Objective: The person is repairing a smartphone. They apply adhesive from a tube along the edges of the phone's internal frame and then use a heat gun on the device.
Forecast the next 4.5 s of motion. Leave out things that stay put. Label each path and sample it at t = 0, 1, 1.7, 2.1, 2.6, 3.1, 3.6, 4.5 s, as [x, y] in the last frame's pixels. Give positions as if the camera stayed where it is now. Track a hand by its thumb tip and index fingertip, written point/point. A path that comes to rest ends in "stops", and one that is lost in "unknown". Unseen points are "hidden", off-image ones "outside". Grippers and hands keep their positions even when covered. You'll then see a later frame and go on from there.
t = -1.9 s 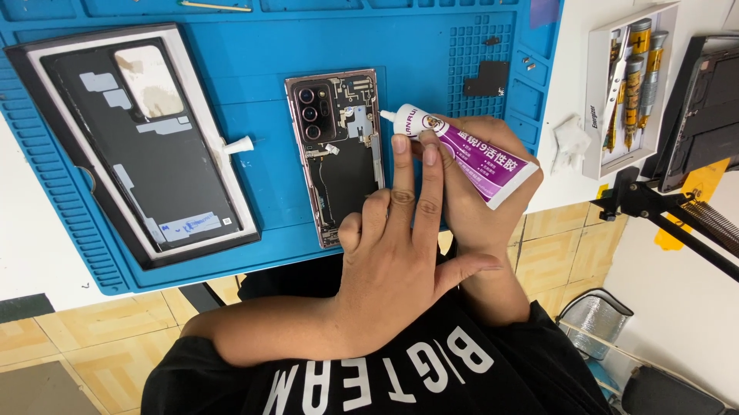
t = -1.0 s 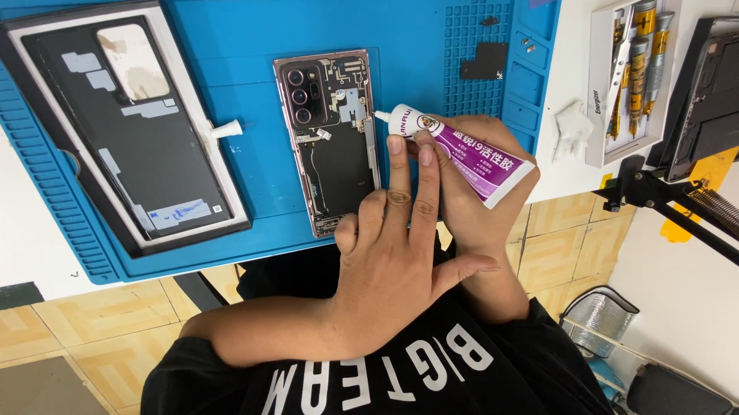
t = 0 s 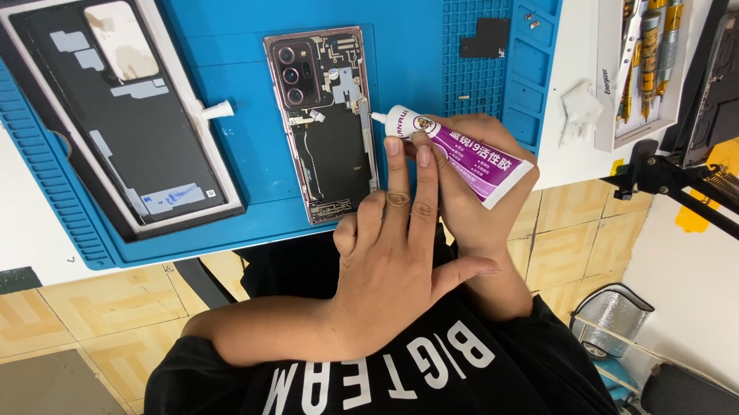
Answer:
purple and white glue tube: [461, 154] [462, 174] [464, 188] [464, 200] [463, 211] [461, 218] [461, 226] [459, 243]
left hand: [500, 264]/[424, 155] [504, 282]/[427, 177] [502, 292]/[432, 191] [499, 300]/[430, 202] [497, 307]/[432, 214] [497, 312]/[430, 222] [497, 319]/[429, 229] [496, 338]/[429, 246]
right hand: [419, 135]/[433, 127] [423, 157]/[434, 149] [424, 174]/[437, 164] [424, 187]/[436, 177] [425, 198]/[437, 191] [424, 206]/[438, 198] [423, 214]/[440, 207] [420, 232]/[436, 223]

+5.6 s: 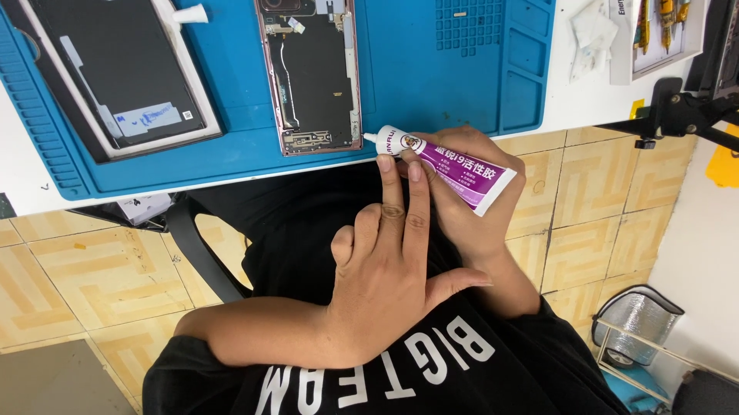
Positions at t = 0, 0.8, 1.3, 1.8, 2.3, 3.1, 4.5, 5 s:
purple and white glue tube: [449, 166] [445, 182] [438, 185] [423, 184] [408, 186] [387, 186] [345, 181] [334, 179]
left hand: [493, 277]/[416, 171] [489, 294]/[411, 187] [483, 298]/[403, 189] [472, 301]/[387, 191] [459, 303]/[372, 194] [441, 307]/[351, 195] [407, 303]/[310, 194] [398, 300]/[299, 192]
right hand: [407, 157]/[422, 143] [405, 174]/[419, 157] [397, 177]/[411, 160] [382, 178]/[395, 162] [367, 181]/[378, 161] [347, 183]/[360, 165] [306, 183]/[317, 160] [297, 179]/[307, 159]

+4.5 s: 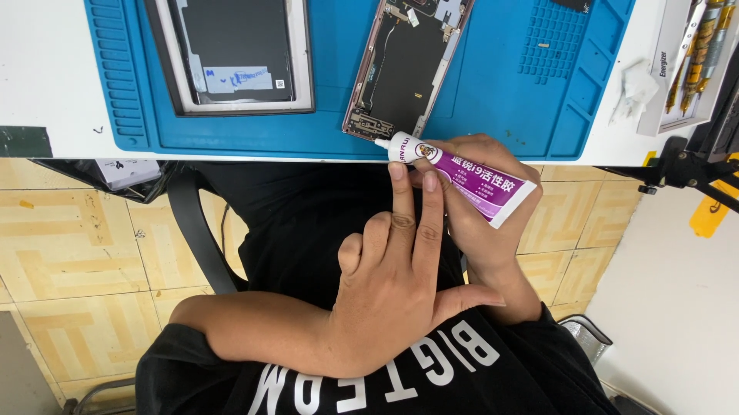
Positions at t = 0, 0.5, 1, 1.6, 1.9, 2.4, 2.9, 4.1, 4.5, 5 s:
purple and white glue tube: [464, 175] [453, 172] [445, 168] [434, 164] [426, 159] [422, 148] [427, 142] [435, 122] [439, 113] [435, 99]
left hand: [505, 299]/[428, 182] [498, 296]/[420, 178] [490, 295]/[409, 175] [482, 291]/[398, 171] [472, 284]/[388, 165] [463, 274]/[382, 154] [460, 267]/[385, 145] [471, 249]/[391, 124] [475, 240]/[396, 115] [474, 228]/[392, 101]
right hand: [420, 170]/[438, 150] [411, 165]/[428, 147] [401, 162]/[418, 143] [389, 157]/[405, 138] [383, 152]/[402, 131] [378, 138]/[393, 122] [385, 129]/[398, 113] [391, 108]/[406, 96] [395, 100]/[409, 84] [390, 87]/[403, 69]

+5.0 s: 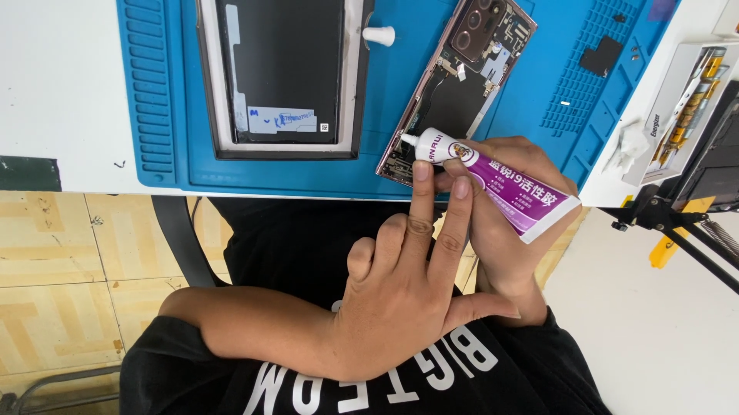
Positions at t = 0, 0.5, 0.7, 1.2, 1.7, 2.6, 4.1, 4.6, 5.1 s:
purple and white glue tube: [498, 184] [499, 173] [500, 171] [505, 164] [509, 155] [506, 168] [520, 137] [526, 130] [532, 116]
left hand: [524, 309]/[460, 185] [527, 303]/[460, 175] [525, 301]/[462, 170] [530, 295]/[466, 164] [536, 285]/[469, 153] [535, 302]/[466, 167] [551, 277]/[482, 133] [555, 265]/[488, 123] [562, 254]/[493, 110]
right hand: [451, 163]/[468, 149] [452, 155]/[472, 139] [453, 152]/[472, 138] [458, 144]/[478, 129] [463, 132]/[482, 122] [459, 149]/[477, 137] [474, 116]/[496, 105] [481, 108]/[502, 99] [484, 94]/[505, 84]

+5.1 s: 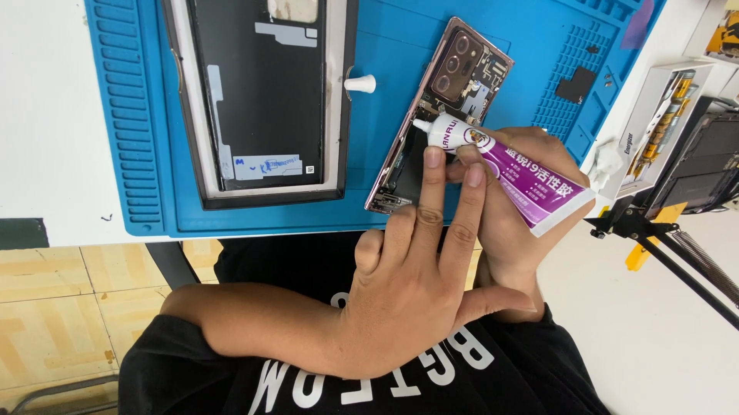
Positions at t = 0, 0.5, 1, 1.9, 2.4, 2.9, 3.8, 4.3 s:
purple and white glue tube: [510, 173] [512, 159] [518, 151] [522, 138] [569, 103] [563, 84] [554, 81] [553, 70]
left hand: [539, 303]/[474, 173] [543, 294]/[476, 160] [545, 291]/[478, 151] [545, 282]/[477, 136] [578, 284]/[503, 123] [569, 282]/[491, 118] [563, 267]/[467, 192] [568, 258]/[466, 191]
right hand: [466, 149]/[485, 142] [467, 137]/[491, 131] [473, 127]/[497, 123] [474, 116]/[499, 113] [494, 77]/[523, 75] [475, 77]/[515, 63] [474, 73]/[505, 89] [476, 60]/[508, 47]

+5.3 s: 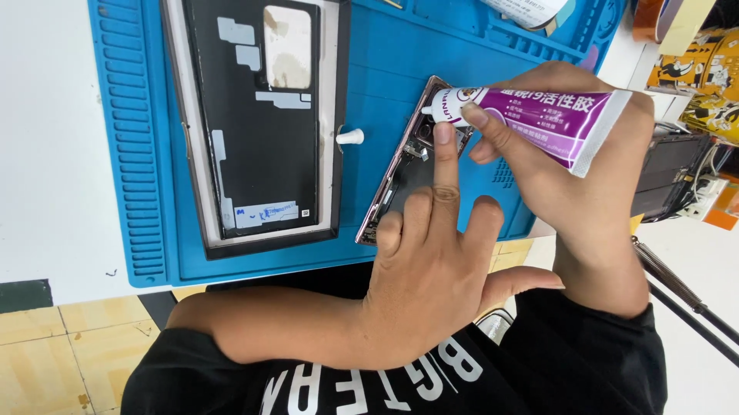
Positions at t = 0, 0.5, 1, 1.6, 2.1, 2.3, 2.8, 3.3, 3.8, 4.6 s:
purple and white glue tube: [529, 120] [538, 113] [548, 104] [549, 96] [559, 91] [563, 91] [571, 98] [578, 104] [585, 108] [589, 114]
left hand: [565, 283]/[466, 234] [575, 271]/[477, 215] [579, 260]/[481, 212] [587, 252]/[486, 203] [593, 244]/[494, 192] [597, 243]/[497, 192] [601, 245]/[506, 194] [606, 247]/[512, 202] [611, 251]/[524, 195] [615, 251]/[528, 199]
right hand: [466, 106]/[487, 130] [475, 96]/[494, 107] [482, 86]/[505, 94] [485, 80]/[511, 83] [494, 72]/[523, 76] [497, 72]/[529, 72] [509, 79]/[545, 74] [520, 78]/[545, 83] [525, 84]/[549, 89] [533, 90]/[558, 91]

